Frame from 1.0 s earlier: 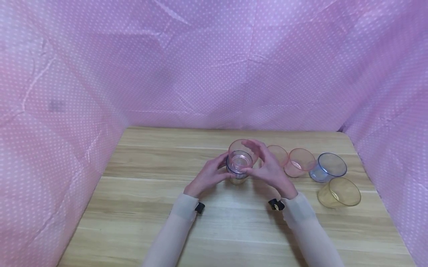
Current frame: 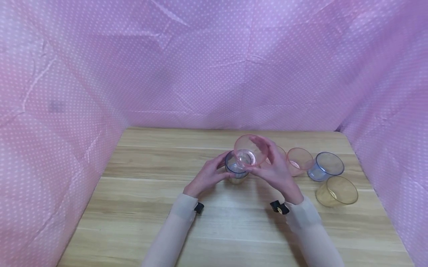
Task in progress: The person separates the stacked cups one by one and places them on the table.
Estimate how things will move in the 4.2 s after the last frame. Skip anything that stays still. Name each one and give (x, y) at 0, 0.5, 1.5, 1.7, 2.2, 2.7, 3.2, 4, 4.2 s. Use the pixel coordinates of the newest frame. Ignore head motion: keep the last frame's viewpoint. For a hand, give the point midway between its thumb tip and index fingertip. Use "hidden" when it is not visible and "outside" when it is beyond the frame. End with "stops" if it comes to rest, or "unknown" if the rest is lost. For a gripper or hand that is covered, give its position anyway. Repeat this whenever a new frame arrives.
pink translucent cup: (250, 152) (261, 153) (292, 154) (298, 155) (312, 159) (316, 168) (313, 177) (310, 185) (306, 186)
right hand: (250, 154) (262, 155) (291, 155) (299, 156) (312, 159) (318, 170) (318, 178) (311, 185) (308, 187)

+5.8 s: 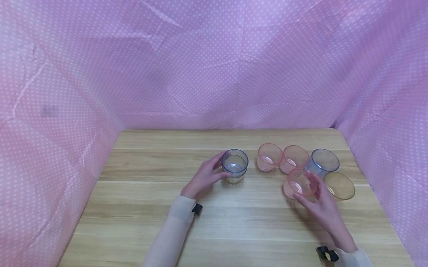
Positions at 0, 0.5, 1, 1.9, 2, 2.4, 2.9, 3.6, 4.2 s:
right hand: (303, 185) (305, 183) (301, 180) (258, 169) (252, 168) (239, 165) (236, 164) stops

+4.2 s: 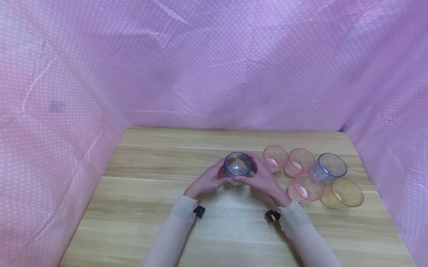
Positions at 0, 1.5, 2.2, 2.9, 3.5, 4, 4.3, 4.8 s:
blue translucent cup: (238, 166) (238, 166) (239, 167) (239, 166) (241, 165) (243, 163) (246, 162) (256, 165)
right hand: (237, 167) (237, 167) (237, 167) (238, 167) (239, 166) (241, 164) (244, 164) (254, 167)

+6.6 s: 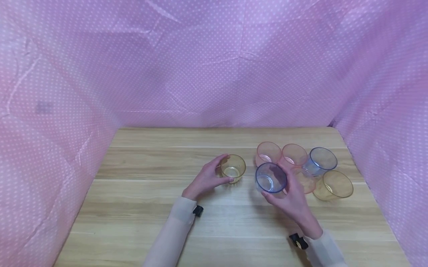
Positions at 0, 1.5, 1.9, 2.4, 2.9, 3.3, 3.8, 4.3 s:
yellow translucent cup: (233, 169) (233, 169) (233, 169) (233, 169) (233, 169) (233, 168) (238, 157) (243, 155)
left hand: (230, 169) (230, 169) (230, 169) (230, 168) (230, 168) (231, 168) (236, 157) (241, 156)
right hand: (269, 180) (269, 184) (272, 182) (272, 180) (276, 172) (278, 162) (280, 158) (281, 157)

